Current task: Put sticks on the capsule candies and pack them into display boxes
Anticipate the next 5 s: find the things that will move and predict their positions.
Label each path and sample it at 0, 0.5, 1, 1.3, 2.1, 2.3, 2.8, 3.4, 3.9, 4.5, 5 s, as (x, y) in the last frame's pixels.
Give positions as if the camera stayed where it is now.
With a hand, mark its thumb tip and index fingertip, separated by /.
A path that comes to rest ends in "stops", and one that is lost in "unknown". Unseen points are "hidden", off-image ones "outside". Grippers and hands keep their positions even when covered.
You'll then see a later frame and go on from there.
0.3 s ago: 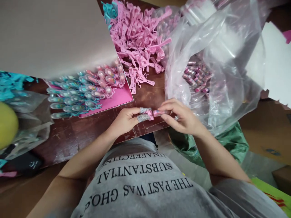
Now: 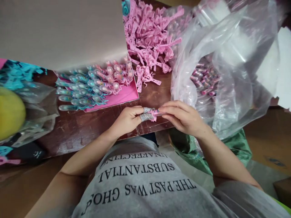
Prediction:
pink plastic candy stick: (154, 114) (154, 116) (152, 122) (148, 124) (132, 109) (136, 111) (130, 114) hidden hidden hidden hidden
pink plastic candy stick: hidden hidden (151, 129) (148, 126) (140, 116) (142, 119) (135, 120) (112, 100) hidden hidden hidden
clear and pink capsule candy: (160, 113) (160, 115) (156, 122) (152, 124) (138, 103) (143, 105) (138, 108) (102, 95) hidden hidden hidden
clear and pink capsule candy: hidden hidden hidden hidden (170, 105) (149, 117) (143, 118) (121, 97) (113, 93) stops
left hand: (151, 115)/(154, 117) (147, 116)/(151, 116) (150, 124)/(153, 125) (141, 124)/(146, 126) (142, 116)/(141, 108) (144, 119)/(144, 114) (136, 121)/(136, 115) (96, 102)/(101, 103) (97, 98)/(102, 104) (159, 88)/(161, 77) (147, 99)/(151, 92)
right hand: (163, 116)/(157, 111) (161, 117)/(158, 113) (157, 126)/(153, 118) (149, 124)/(151, 127) (169, 109)/(166, 103) (147, 122)/(142, 115) (138, 125)/(138, 111) (119, 99)/(120, 99) (111, 94)/(109, 91) (211, 71)/(211, 67) (209, 83)/(210, 76)

